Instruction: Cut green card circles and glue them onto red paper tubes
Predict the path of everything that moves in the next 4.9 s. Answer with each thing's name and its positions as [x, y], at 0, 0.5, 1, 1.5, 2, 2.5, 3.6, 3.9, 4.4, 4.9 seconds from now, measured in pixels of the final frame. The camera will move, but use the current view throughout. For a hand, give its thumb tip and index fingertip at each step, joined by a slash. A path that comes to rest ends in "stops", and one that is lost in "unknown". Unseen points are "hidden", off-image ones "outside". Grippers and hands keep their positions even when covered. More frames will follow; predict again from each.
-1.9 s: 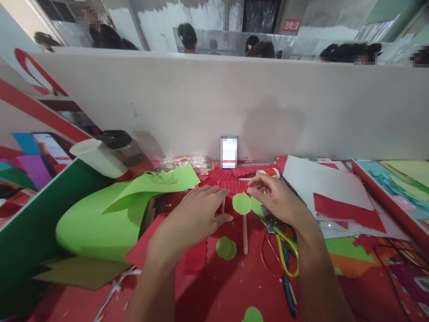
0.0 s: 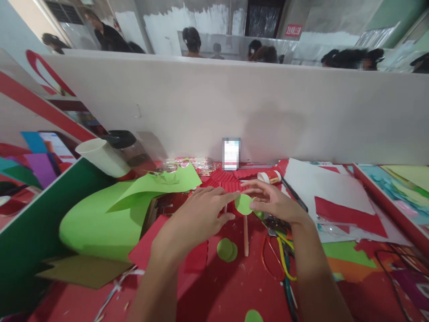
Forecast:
blue hot glue gun: hidden hidden hidden hidden hidden [279, 227] [294, 226] [310, 218] [300, 195] [257, 182]
left hand: [233, 215]/[242, 197] [233, 215]/[239, 196] [232, 214]/[236, 196] [232, 214]/[234, 196] [230, 217]/[232, 196] [215, 219]/[221, 191] [213, 222]/[220, 196] [211, 226]/[216, 194] [207, 223]/[215, 198] [212, 227]/[215, 196]
right hand: [248, 206]/[242, 188] [239, 202]/[234, 187] [234, 207]/[230, 188] [246, 212]/[238, 190] [246, 198]/[240, 189] [253, 188]/[247, 186] [299, 238]/[306, 246] [315, 233]/[313, 235] [295, 217]/[294, 218] [254, 192]/[249, 185]

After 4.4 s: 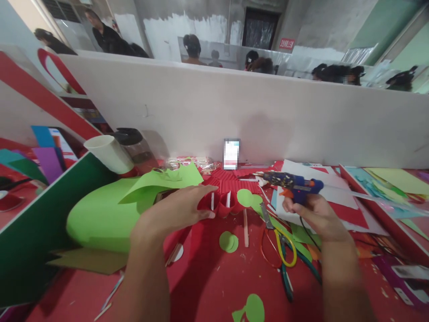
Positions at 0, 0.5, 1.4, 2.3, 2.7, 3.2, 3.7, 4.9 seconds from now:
blue hot glue gun: [295, 184] [259, 175] [270, 191] [260, 189] [254, 192] [254, 190] [255, 189] [261, 184]
left hand: [214, 212]/[219, 191] [218, 216]/[219, 189] [220, 211]/[234, 193] [214, 218]/[218, 193] [213, 216]/[216, 203] stops
right hand: [290, 204]/[290, 207] [255, 184]/[250, 179] [264, 200]/[263, 200] [254, 195]/[258, 198] [248, 196]/[254, 198] [248, 195]/[252, 196] [250, 194]/[255, 196] [255, 189]/[258, 195]

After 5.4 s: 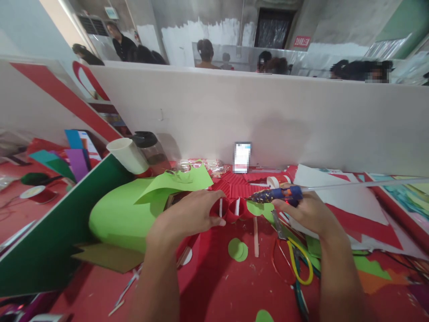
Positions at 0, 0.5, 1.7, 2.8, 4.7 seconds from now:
blue hot glue gun: [280, 194] [282, 196] [281, 203] [278, 205] [276, 204]
right hand: [273, 200]/[275, 203] [275, 200]/[276, 203] [275, 207]/[281, 214] [273, 210]/[280, 213] [270, 209]/[278, 212]

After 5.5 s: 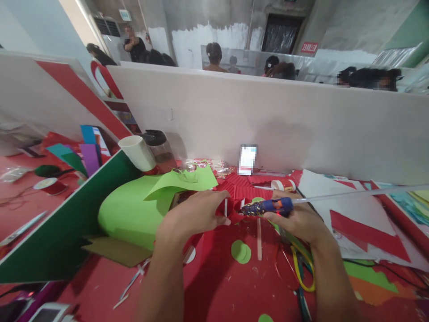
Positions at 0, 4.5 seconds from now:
blue hot glue gun: [271, 207] [283, 207]
left hand: [228, 221]/[227, 210] [222, 217]/[232, 202]
right hand: [263, 212]/[274, 219] [287, 225]/[281, 212]

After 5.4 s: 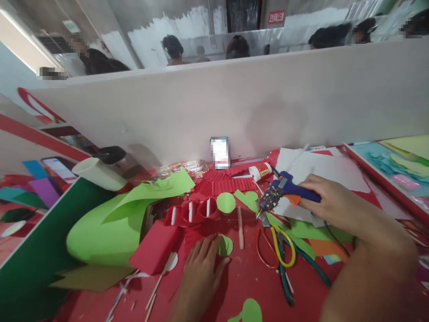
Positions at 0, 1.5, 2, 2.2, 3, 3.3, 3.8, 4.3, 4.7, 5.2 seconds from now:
blue hot glue gun: [282, 190] [276, 198] [284, 197] stops
green card circle: [223, 244] [207, 254] [204, 198] [205, 201] [205, 208] [206, 208] [206, 206] stops
left hand: [222, 257]/[222, 239] [200, 250]/[205, 254] [198, 192]/[197, 198] [199, 194]/[196, 203] [194, 223]/[201, 201] [193, 222]/[200, 202] [194, 219]/[200, 200] [194, 216]/[199, 198] [201, 216]/[209, 195] [200, 214]/[206, 204]
right hand: [295, 198]/[291, 195] [270, 189]/[277, 189] [208, 191]/[207, 192] [207, 194]/[207, 195] [206, 199]/[206, 203] [208, 198]/[208, 200] [205, 204]/[206, 191] stops

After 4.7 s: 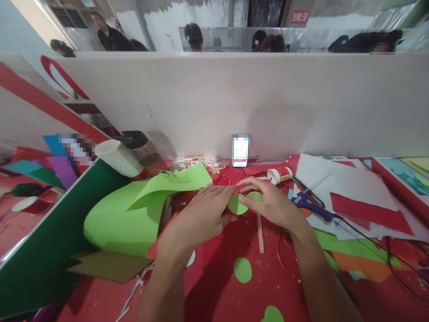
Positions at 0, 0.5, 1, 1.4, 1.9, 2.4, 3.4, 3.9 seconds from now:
left hand: [232, 215]/[239, 194] [230, 213]/[236, 203] [231, 213]/[236, 200] [230, 212]/[235, 204] [229, 211]/[233, 207] [229, 210]/[231, 209] [232, 202]/[229, 203] [230, 201]/[227, 202]
right hand: [240, 200]/[236, 188] [238, 203]/[235, 189] [238, 205]/[233, 190] [237, 199]/[233, 189] [239, 204]/[235, 189] [240, 202]/[236, 188] [239, 204]/[233, 191] [239, 212]/[232, 192]

